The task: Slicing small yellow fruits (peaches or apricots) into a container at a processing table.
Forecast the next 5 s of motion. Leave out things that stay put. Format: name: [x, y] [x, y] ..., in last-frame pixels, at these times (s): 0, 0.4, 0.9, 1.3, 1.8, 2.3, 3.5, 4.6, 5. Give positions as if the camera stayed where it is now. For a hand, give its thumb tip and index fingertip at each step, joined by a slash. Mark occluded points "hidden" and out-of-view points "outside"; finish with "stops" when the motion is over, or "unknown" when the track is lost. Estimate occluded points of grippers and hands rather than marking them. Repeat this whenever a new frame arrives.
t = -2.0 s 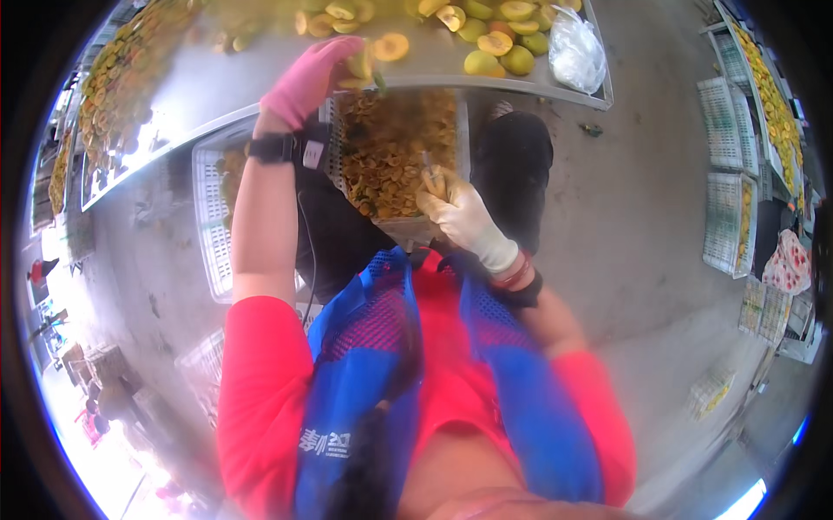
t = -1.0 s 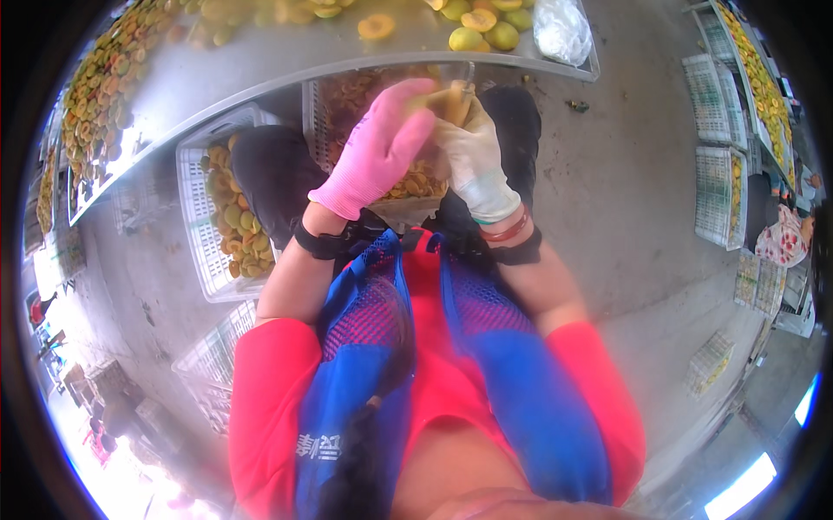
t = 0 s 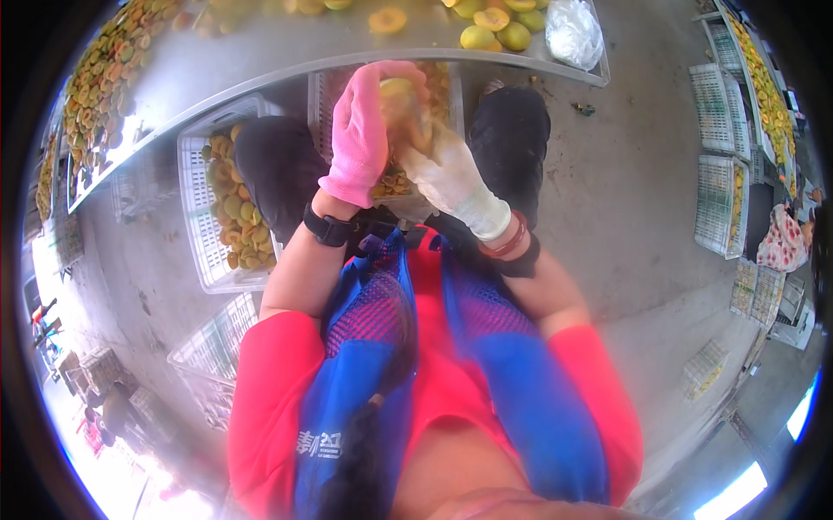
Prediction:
small knife with wooden handle: [418, 127] [414, 134] [412, 143] [410, 153] [399, 166] [402, 151] [427, 119] [406, 148] [417, 130]
yellow-green peach half: [397, 97] [406, 98] [410, 106] [414, 114] [356, 94] hidden hidden hidden hidden
orange-fleshed peach half: [387, 21] [387, 21] [387, 21] [387, 21] [387, 21] [387, 21] [404, 87] [328, 72] hidden
left hand: [366, 72]/[411, 73] [374, 73]/[420, 80] [387, 77]/[428, 99] [402, 88]/[426, 105] [358, 70]/[372, 75] [333, 18]/[308, 13] [365, 68]/[414, 53] [296, 50]/[330, 45] [313, 44]/[309, 23]
right hand: [395, 147]/[400, 145] [389, 150]/[391, 145] [394, 164]/[397, 163] [399, 182]/[402, 179] [396, 195]/[404, 196] [394, 172]/[396, 167] [404, 136]/[418, 134] [398, 186]/[403, 185] [404, 157]/[404, 146]

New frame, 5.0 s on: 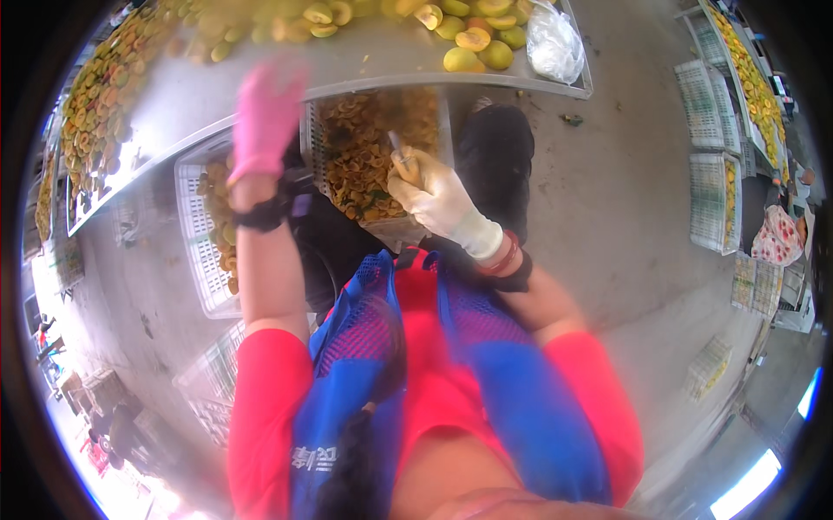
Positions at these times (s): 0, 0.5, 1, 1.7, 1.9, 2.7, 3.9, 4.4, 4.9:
small knife with wooden handle: [402, 159] [448, 145] [432, 138] [430, 146] [430, 145] [414, 136] [408, 157] [407, 181] [385, 175]
yellow peach half: [459, 60] [436, 74] [400, 100] [412, 112] [413, 110] [414, 105] [403, 126] [418, 150] hidden
left hand: [297, 77]/[292, 56] [454, 49]/[441, 42] [376, 77]/[411, 77] [386, 98]/[414, 71] [389, 109]/[410, 69] [378, 80]/[422, 79] [368, 78]/[429, 115] [422, 106]/[440, 149] [181, 133]/[163, 138]
right hand: [391, 186]/[390, 175] [429, 170]/[430, 165] [413, 160]/[415, 156] [406, 169]/[405, 168] [404, 161]/[399, 165] [391, 157]/[393, 157] [397, 176]/[404, 186] [408, 211]/[398, 201] [380, 190]/[393, 185]

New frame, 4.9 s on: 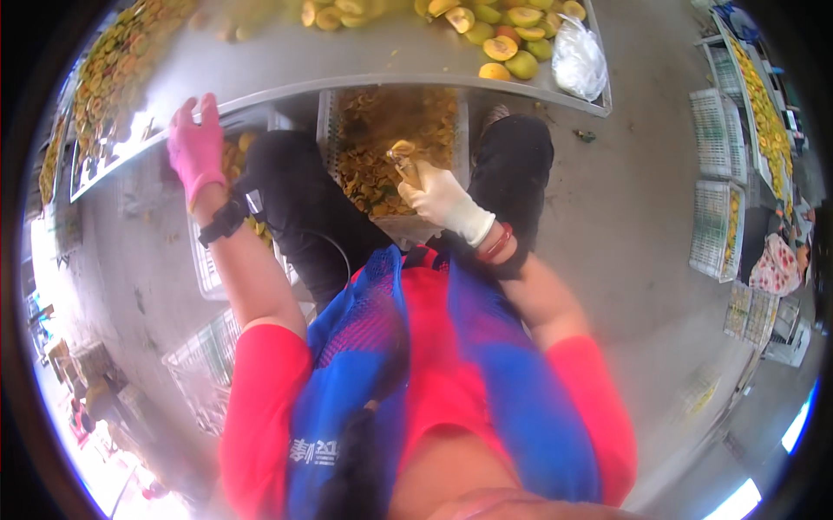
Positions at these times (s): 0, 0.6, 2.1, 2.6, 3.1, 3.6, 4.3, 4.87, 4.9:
small knife with wooden handle: [407, 169] [474, 170] [455, 149] [446, 161] [402, 182] [474, 158] [493, 141] [468, 150] [468, 151]
orange-yellow peach half: [493, 71] hidden [461, 116] [460, 133] hidden hidden hidden hidden hidden
peach half with pit: [500, 47] [500, 47] [500, 47] [500, 47] [500, 47] [500, 47] [471, 69] [466, 121] [466, 121]
left hand: [208, 97]/[189, 100] [518, 81]/[508, 67] [442, 100]/[464, 90] [443, 106]/[477, 112] [236, 85]/[224, 81] [493, 50]/[494, 21] [484, 63]/[488, 63] [435, 75]/[489, 106] [434, 76]/[490, 108]
right hand: [402, 183]/[414, 180] [462, 185]/[460, 186] [433, 153]/[434, 165] [433, 186]/[435, 185] [398, 202]/[404, 200] [454, 170]/[453, 164] [475, 155]/[474, 150] [444, 162]/[447, 160] [442, 163]/[445, 161]

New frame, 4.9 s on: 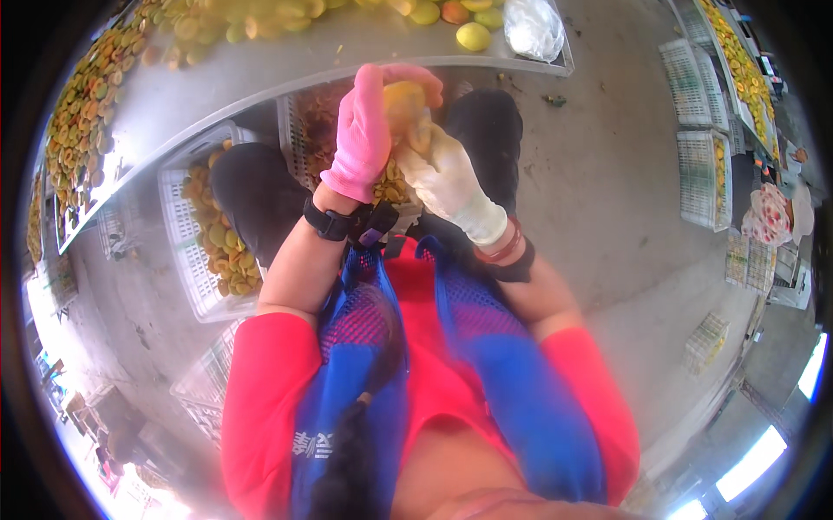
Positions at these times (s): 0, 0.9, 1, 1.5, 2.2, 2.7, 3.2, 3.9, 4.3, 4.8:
small knife with wooden handle: [419, 133] [405, 145] [405, 147] [396, 164] [359, 178] [364, 166] [413, 102] [489, 25] [454, 17] outside
peach half with pit: [405, 103] [400, 114] [400, 115] [398, 131] hidden hidden hidden hidden hidden hidden
left hand: [362, 65]/[431, 84] [362, 78]/[417, 99] [364, 78]/[418, 97] [373, 83]/[425, 128] [172, 117]/[177, 117] [345, 169]/[350, 133] [293, 102]/[291, 93] [241, 94]/[235, 84] [239, 93]/[234, 85] [234, 97]/[231, 90]
right hand: [395, 150]/[398, 147] [380, 164]/[377, 155] [383, 161]/[381, 152] [384, 190]/[389, 188] [365, 196]/[375, 184] [353, 187]/[362, 172] [410, 120]/[423, 114] [483, 35]/[495, 27] [448, 26]/outside outside

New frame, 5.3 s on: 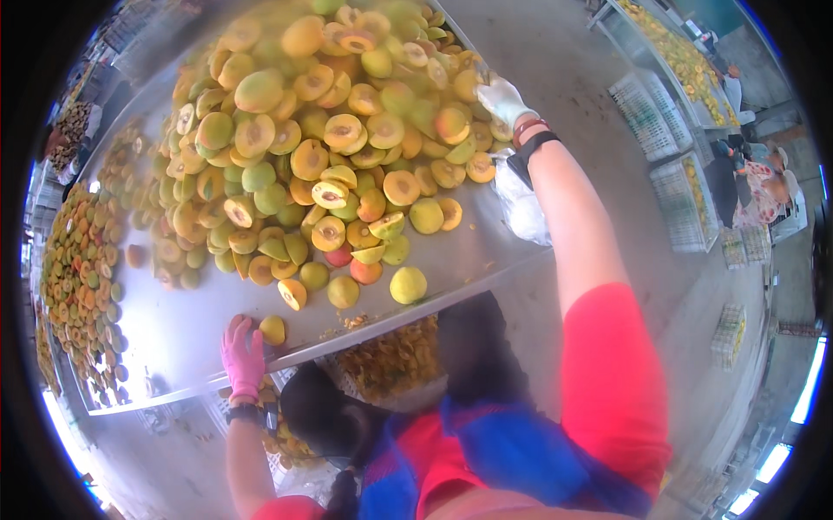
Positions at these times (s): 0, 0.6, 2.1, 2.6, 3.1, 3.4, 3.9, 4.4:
small knife with wooden handle: [482, 78] hidden [483, 125] [507, 128] [428, 137] [421, 150] [396, 165] [470, 137]
left hand: [257, 335]/[247, 321] [259, 333]/[249, 320] [256, 328]/[248, 321] [265, 316]/[257, 308] [255, 328]/[246, 321] [260, 322]/[250, 316] [253, 322]/[244, 317] [251, 323]/[246, 321]
right hand: [474, 86]/[479, 75] [433, 116]/[433, 94] [476, 125]/[479, 122] [499, 137]/[498, 122] [416, 145]/[423, 126] [412, 161]/[422, 144] [391, 180]/[399, 153] [462, 139]/[469, 142]

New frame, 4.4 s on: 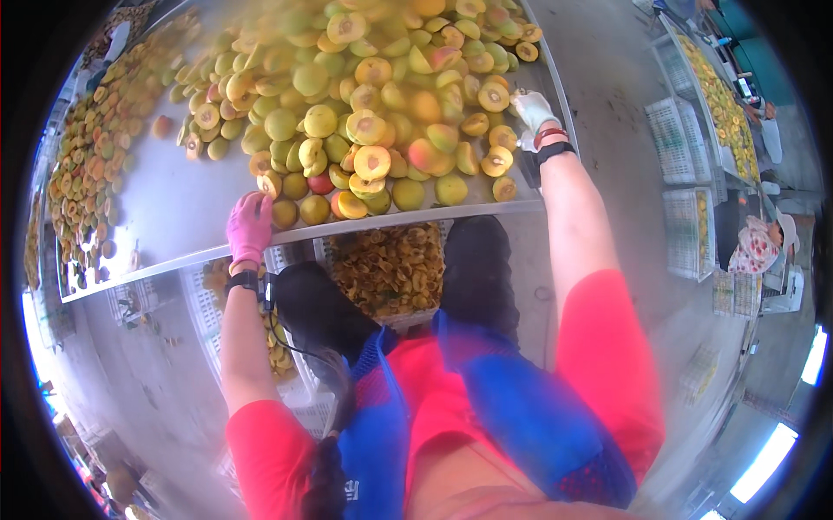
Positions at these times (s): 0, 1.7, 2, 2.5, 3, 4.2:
small knife with wooden handle: [517, 97] [420, 313] [448, 312] [437, 328] [426, 317] [409, 348]
large orange peach half: [372, 162] [379, 278] [387, 321] [424, 338] [420, 311] [396, 309]
left hand: [267, 198]/[261, 197] [346, 264]/[366, 219] [361, 308]/[373, 265] [402, 323]/[416, 289] [390, 291]/[411, 268] [356, 278]/[394, 262]
right hand: [510, 96]/[515, 102] [410, 303]/[410, 293] [429, 329]/[435, 319] [428, 339]/[442, 329] [419, 329]/[427, 326] [411, 366]/[408, 360]

